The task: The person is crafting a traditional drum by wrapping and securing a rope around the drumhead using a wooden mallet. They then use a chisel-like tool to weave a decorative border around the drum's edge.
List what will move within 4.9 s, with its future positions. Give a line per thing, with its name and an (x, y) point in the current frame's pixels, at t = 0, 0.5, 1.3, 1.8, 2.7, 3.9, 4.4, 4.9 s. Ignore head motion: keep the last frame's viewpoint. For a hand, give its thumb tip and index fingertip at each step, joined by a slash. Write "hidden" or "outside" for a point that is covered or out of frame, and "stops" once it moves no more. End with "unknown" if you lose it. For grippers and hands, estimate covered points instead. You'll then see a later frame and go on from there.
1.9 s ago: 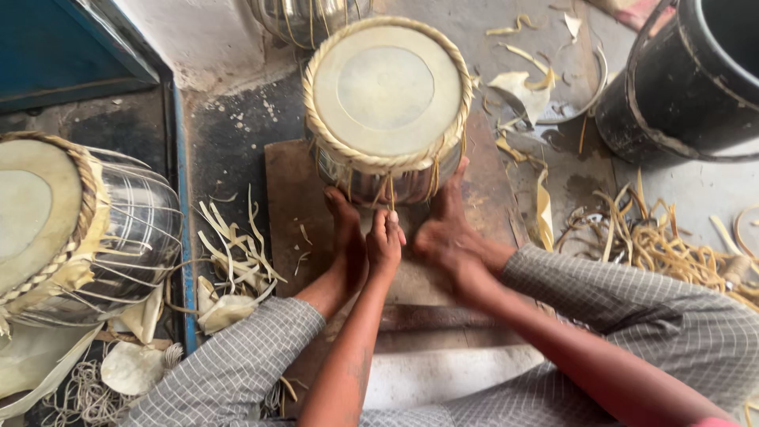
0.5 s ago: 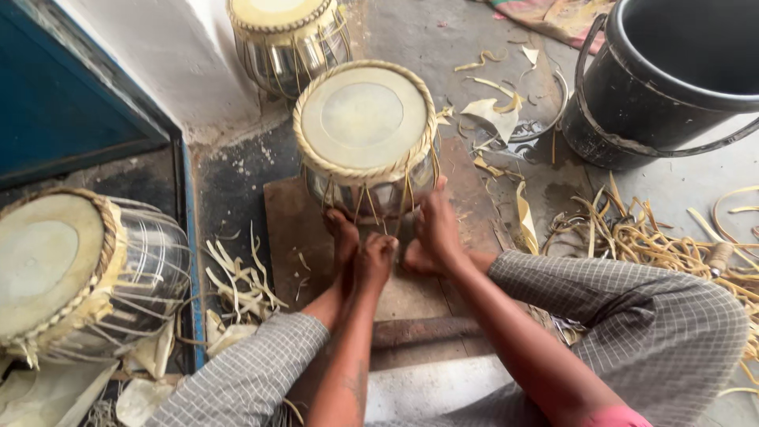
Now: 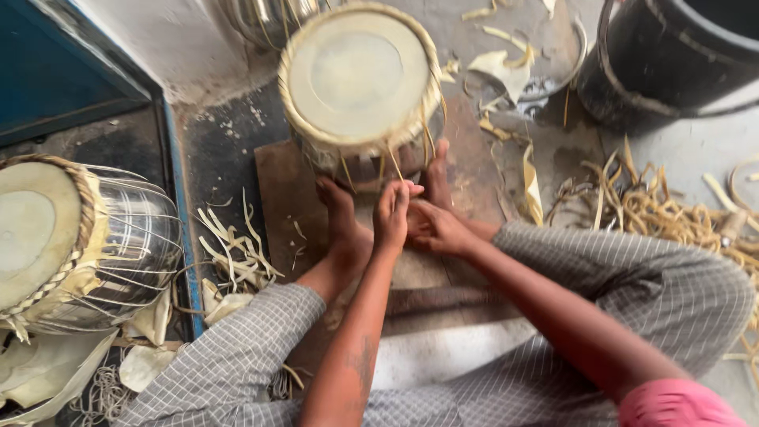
steel tabla drum with yellow lacing: (362, 95) (385, 87) (385, 79) (377, 81) (378, 77) (380, 83) (365, 82) (379, 87)
dark wooden mallet: (445, 300) (435, 289) (498, 17) (462, 43) (441, 282) stops
yellow cord with frayed end: (396, 168) (385, 155) (392, 161) (390, 162) (383, 163) (384, 168) (409, 164) (394, 162)
left hand: (399, 188)/(406, 192) (384, 168)/(393, 187) (393, 174)/(396, 204) (391, 176)/(395, 205) (387, 181)/(388, 187) (389, 182)/(385, 187) (403, 203)/(401, 191) (384, 186)/(384, 181)
right hand: (419, 241)/(414, 213) (465, 309)/(455, 277) (505, 128)/(505, 92) (506, 95)/(474, 106) (421, 188)/(428, 169) (421, 172)/(414, 196) (405, 196)/(401, 200) (402, 194)/(408, 187)

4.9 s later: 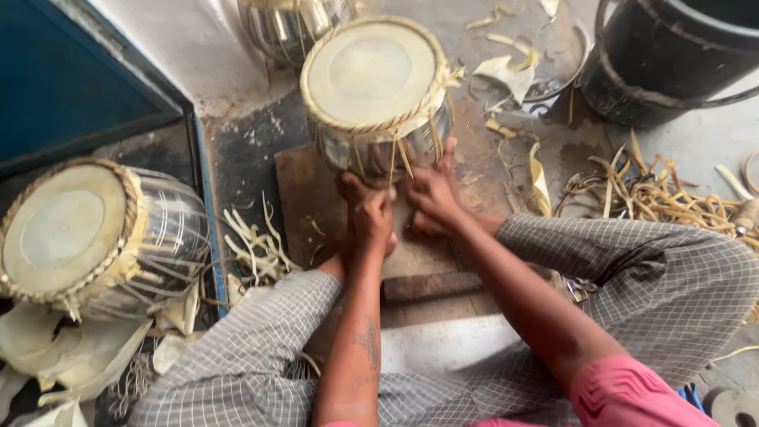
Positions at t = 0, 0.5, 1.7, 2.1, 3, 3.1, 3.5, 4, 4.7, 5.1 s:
steel tabla drum with yellow lacing: (378, 100) (365, 94) (368, 102) (374, 91) (382, 87) (379, 79) (387, 90) (381, 88) (386, 88) (378, 86)
dark wooden mallet: (451, 283) (445, 277) (492, 248) (508, 184) (471, 101) (382, 161) (377, 111) (359, 134) (464, 270) (464, 270)
yellow cord with frayed end: (397, 168) (391, 152) (383, 182) (387, 158) (389, 169) (390, 170) (393, 173) (391, 172) (388, 169) (386, 163)
left hand: (388, 191)/(389, 187) (371, 122)/(382, 117) (391, 190)/(401, 203) (399, 173)/(404, 181) (387, 182)/(396, 210) (386, 184)/(395, 204) (392, 185)/(401, 213) (390, 187)/(398, 211) (385, 184)/(385, 189) (388, 181)/(385, 185)
right hand: (406, 198)/(411, 192) (460, 290)/(445, 265) (521, 263)/(493, 229) (504, 201)/(505, 173) (463, 139)/(446, 122) (442, 179)/(406, 175) (416, 153)/(397, 106) (403, 170)/(370, 127) (462, 250)/(446, 224) (419, 151)/(428, 144)

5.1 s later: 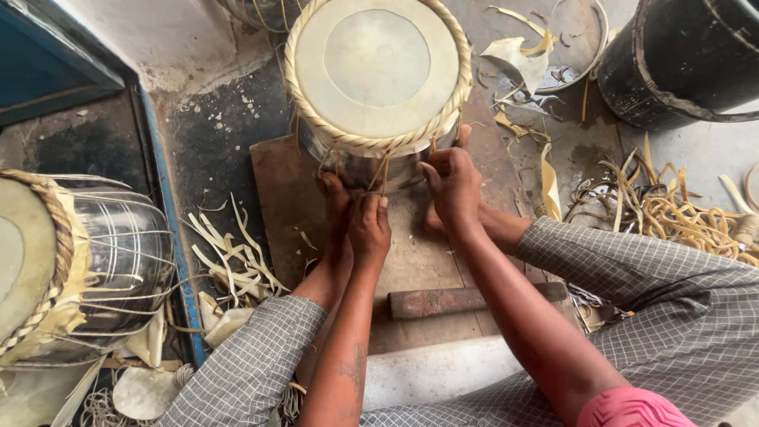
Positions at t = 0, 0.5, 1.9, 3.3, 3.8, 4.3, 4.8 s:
steel tabla drum with yellow lacing: (377, 85) (380, 93) (363, 92) (371, 63) (388, 83) (385, 97) (380, 99)
yellow cord with frayed end: (383, 178) (384, 185) (392, 162) (400, 137) (424, 173) (417, 208) (414, 210)
left hand: (384, 198)/(380, 201) (385, 199)/(381, 203) (394, 177)/(397, 173) (358, 55)/(373, 66) (385, 53)/(401, 58) (383, 74)/(400, 76) (373, 77)/(391, 78)
right hand: (422, 167)/(435, 160) (433, 182)/(435, 184) (395, 236)/(400, 230) (387, 176)/(391, 166) (427, 218)/(417, 216) (411, 193)/(423, 201) (420, 190)/(418, 194)

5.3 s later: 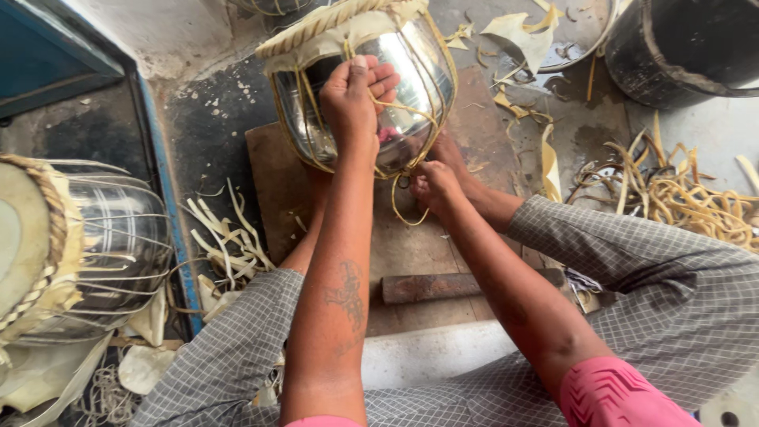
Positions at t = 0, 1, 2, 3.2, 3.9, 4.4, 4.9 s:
steel tabla drum with yellow lacing: (361, 83) (364, 84) (377, 81) (371, 68) (376, 62) (372, 70) (371, 69)
dark wooden mallet: (463, 285) (463, 285) (463, 285) (545, 224) (344, 130) (477, 95) (528, 79)
yellow cord with frayed end: (406, 196) (400, 181) (424, 224) (413, 173) stops
left hand: (357, 60)/(376, 60) (359, 54)/(377, 58) (403, 157)/(414, 158) (394, 158)/(401, 165) (396, 169)/(402, 170) (400, 168)/(405, 174) (394, 168)/(401, 178)
right hand: (411, 169)/(420, 172) (379, 224)/(378, 228) (443, 254)/(454, 253) (568, 267)/(558, 186) (405, 206)/(398, 137) (474, 198)/(503, 129) (483, 184)/(536, 112)

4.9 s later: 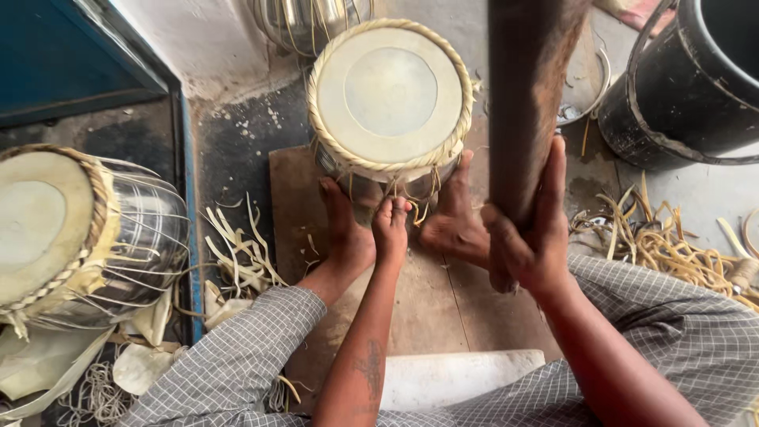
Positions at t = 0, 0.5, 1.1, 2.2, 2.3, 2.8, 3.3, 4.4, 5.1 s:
dark wooden mallet: (528, 125) (374, 144) (584, 89) (408, 45) (351, 76) (351, 181) (512, 146) (451, 317) (451, 317)
yellow cord with frayed end: (419, 211) (418, 210) (418, 209) (418, 207) (418, 206) (416, 208) (414, 210) (411, 221) (415, 265)
left hand: (400, 200)/(406, 211) (396, 200)/(401, 201) (399, 197)/(405, 206) (409, 196)/(414, 203) (409, 195)/(413, 202) (405, 195)/(406, 196) (399, 198)/(403, 205) (397, 210)/(402, 216) (403, 180)/(398, 180)
right hand: (485, 214)/(534, 154) (430, 247)/(454, 171) (542, 117)/(582, 74) (359, 48)/(365, 36) (352, 95)/(344, 63) (395, 222)/(374, 163) (477, 223)/(510, 173) (404, 236)/(410, 234) (427, 287)/(437, 317)

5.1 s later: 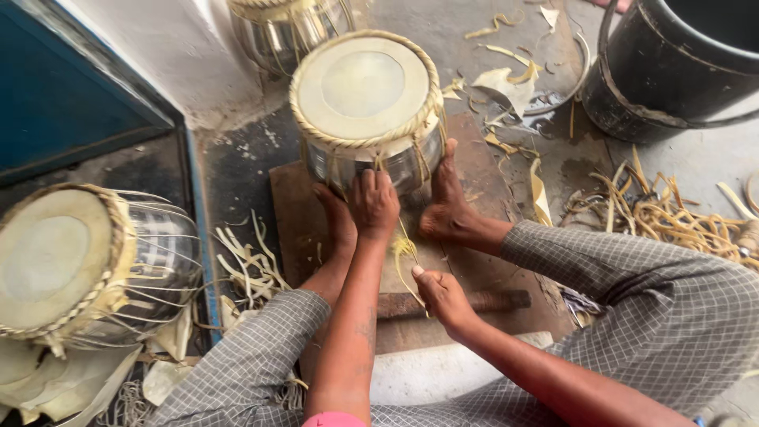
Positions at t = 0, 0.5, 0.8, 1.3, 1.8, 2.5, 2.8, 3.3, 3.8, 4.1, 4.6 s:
steel tabla drum with yellow lacing: (368, 111) (369, 117) (372, 117) (371, 122) (372, 119) (377, 118) (372, 116) (372, 121) (375, 128) (375, 136) (367, 134)
yellow cord with frayed end: (404, 251) (418, 277) (434, 284) (405, 308) (399, 311) (432, 310) (403, 298) (403, 300) (398, 299) stops
left hand: (385, 175)/(381, 176) (397, 194)/(395, 200) (397, 206)/(396, 208) (388, 216)/(387, 217) (377, 220)/(380, 219) (390, 204)/(385, 189) (389, 188)/(380, 194) (389, 220)/(386, 218) (390, 214)/(384, 210) (391, 213)/(386, 220) (399, 223)/(392, 229)
right hand: (417, 270)/(429, 298) (430, 332)/(448, 357) (445, 308)/(449, 284) (427, 233)/(426, 231) (395, 201)/(395, 192) (391, 195)/(407, 191) (390, 196)/(406, 191) (397, 198)/(404, 192) (395, 196)/(399, 190) (392, 198)/(396, 192) (394, 210)/(385, 200)

